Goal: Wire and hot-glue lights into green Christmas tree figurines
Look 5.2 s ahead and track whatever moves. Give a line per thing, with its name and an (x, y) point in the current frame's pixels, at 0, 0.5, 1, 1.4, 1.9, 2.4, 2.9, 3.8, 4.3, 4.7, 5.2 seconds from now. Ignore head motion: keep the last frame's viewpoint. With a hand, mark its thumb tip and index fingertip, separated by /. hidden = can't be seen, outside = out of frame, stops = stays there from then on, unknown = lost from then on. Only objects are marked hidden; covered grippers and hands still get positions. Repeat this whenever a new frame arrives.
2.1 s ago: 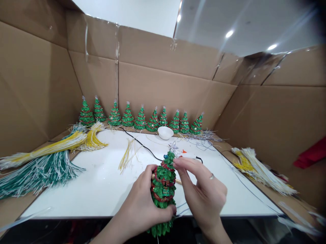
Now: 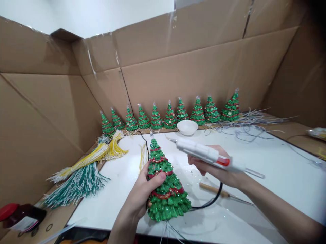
green Christmas tree figurine with wires: (163, 184) (168, 187) (170, 189) (170, 189) (170, 189) (171, 188) (171, 188) (162, 177) (150, 172) (150, 174) (156, 181)
white hot glue gun: (205, 154) (201, 161) (201, 161) (202, 162) (202, 162) (203, 162) (203, 162) (200, 143) (192, 158) stops
left hand: (167, 171)/(162, 159) (175, 180)/(166, 163) (178, 181)/(168, 165) (177, 181)/(168, 164) (178, 181)/(168, 166) (178, 181)/(168, 164) (178, 180)/(168, 163) (164, 168)/(162, 162) (148, 160)/(152, 160) (148, 162)/(150, 159) (153, 172)/(151, 162)
right hand: (190, 161)/(195, 167) (192, 166)/(201, 173) (193, 166)/(201, 173) (195, 167)/(204, 173) (195, 167)/(203, 173) (195, 167)/(204, 174) (194, 165)/(201, 173) (202, 150)/(198, 139) (203, 150)/(201, 149) (161, 202)/(158, 212) (159, 207)/(155, 208)

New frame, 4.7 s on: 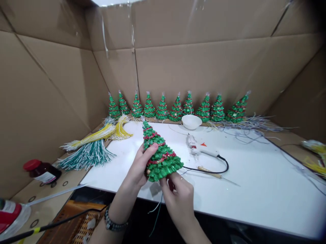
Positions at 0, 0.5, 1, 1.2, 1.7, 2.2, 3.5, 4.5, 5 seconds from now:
green Christmas tree figurine with wires: (158, 153) (162, 160) (163, 162) (153, 154) (148, 154) (150, 153) (158, 161) (147, 150) (152, 154)
left hand: (159, 143)/(158, 142) (165, 150)/(160, 144) (164, 150)/(162, 146) (148, 138)/(157, 142) (138, 134)/(149, 140) (138, 134)/(144, 139) (154, 146)/(158, 144) (145, 138)/(150, 140) (147, 141)/(151, 140)
right hand: (164, 176)/(161, 183) (162, 180)/(158, 180) (164, 184)/(159, 189) (164, 184)/(161, 199) (163, 185)/(159, 185) (162, 182)/(161, 194) (173, 196)/(169, 213) (164, 182)/(154, 181) (160, 185)/(150, 183)

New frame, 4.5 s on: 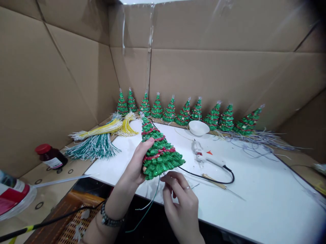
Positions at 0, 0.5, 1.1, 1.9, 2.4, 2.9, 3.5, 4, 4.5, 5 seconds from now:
green Christmas tree figurine with wires: (157, 149) (161, 154) (162, 156) (178, 176) (182, 178) (184, 183) (184, 177) (190, 174) (191, 173) (194, 173)
wooden-handled awl: (221, 186) (221, 186) (221, 186) (221, 186) (221, 186) (221, 186) (221, 186) (218, 183) (279, 186) (262, 188)
left hand: (157, 137)/(160, 140) (159, 140)/(161, 140) (161, 142)/(160, 140) (182, 163)/(174, 151) (188, 169)/(176, 152) (199, 185)/(179, 155) (195, 185)/(178, 154) (199, 185)/(187, 156) (200, 183)/(188, 157) (201, 186)/(190, 160)

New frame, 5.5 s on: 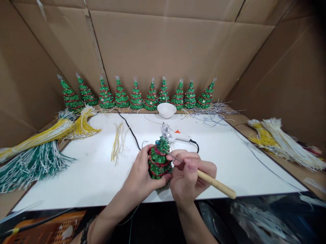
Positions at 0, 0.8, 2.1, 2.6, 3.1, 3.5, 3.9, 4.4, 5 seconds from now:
green Christmas tree figurine with wires: (160, 161) (160, 161) (158, 161) (155, 167) (154, 165) (150, 174) (147, 179) (152, 172) (152, 171)
wooden-handled awl: (206, 178) (207, 158) (204, 158) (211, 164) (215, 162) (194, 163) (193, 162) (228, 175) (205, 157)
left hand: (168, 173)/(154, 147) (168, 174)/(154, 150) (167, 172)/(154, 148) (165, 177)/(152, 149) (163, 173)/(150, 147) (159, 178)/(149, 148) (156, 187)/(147, 149) (160, 182)/(148, 149) (160, 180)/(149, 150)
right hand: (190, 161)/(188, 165) (190, 147)/(191, 158) (193, 148)/(189, 156) (194, 149)/(189, 156) (203, 148)/(196, 160) (187, 160)/(191, 170) (187, 160)/(195, 170) (216, 154)/(196, 163) (192, 139)/(181, 152)

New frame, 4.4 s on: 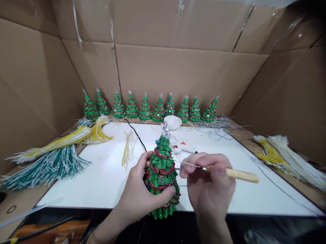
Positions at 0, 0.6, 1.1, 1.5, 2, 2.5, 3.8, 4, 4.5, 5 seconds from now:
green Christmas tree figurine with wires: (162, 176) (163, 176) (163, 176) (165, 179) (166, 179) (166, 179) (151, 165) (151, 163) (144, 151) (147, 151)
white hot glue gun: (178, 148) (178, 148) (178, 148) (178, 148) (178, 148) (178, 148) (178, 148) (176, 147) (188, 134) (188, 140)
wooden-handled awl: (224, 171) (210, 161) (208, 155) (212, 154) (217, 156) (217, 165) (197, 200) stops
left hand: (170, 186)/(160, 156) (169, 185)/(160, 157) (170, 186)/(162, 158) (173, 190)/(165, 159) (173, 193)/(166, 160) (172, 195)/(164, 159) (159, 174)/(148, 149) (158, 173)/(146, 148) (151, 161)/(138, 142) (151, 159)/(141, 140)
right hand: (217, 159)/(202, 165) (199, 148)/(190, 158) (194, 143)/(191, 154) (196, 143)/(194, 156) (199, 145)/(197, 160) (209, 151)/(199, 165) (189, 157)/(187, 155) (192, 152)/(183, 146) (182, 140)/(183, 140) (183, 153)/(183, 157)

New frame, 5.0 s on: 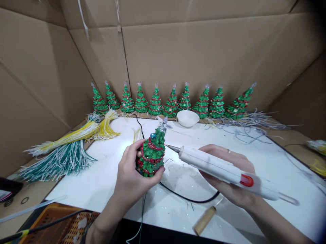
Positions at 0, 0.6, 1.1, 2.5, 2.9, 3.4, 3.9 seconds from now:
green Christmas tree figurine with wires: (153, 155) (153, 154) (153, 154) (152, 152) (146, 154) (174, 181) (174, 169)
white hot glue gun: hidden hidden hidden (212, 170) (211, 156) (214, 149) (230, 156)
left hand: (158, 165)/(146, 142) (159, 165)/(147, 142) (158, 165)/(146, 142) (158, 164)/(145, 143) (156, 160)/(141, 142) (184, 197)/(174, 160) (188, 190)/(173, 151)
right hand: (201, 166)/(202, 171) (200, 165)/(201, 171) (201, 164)/(201, 171) (197, 168)/(198, 171) (206, 156)/(203, 155) (227, 149)/(216, 143) (228, 164)/(215, 155)

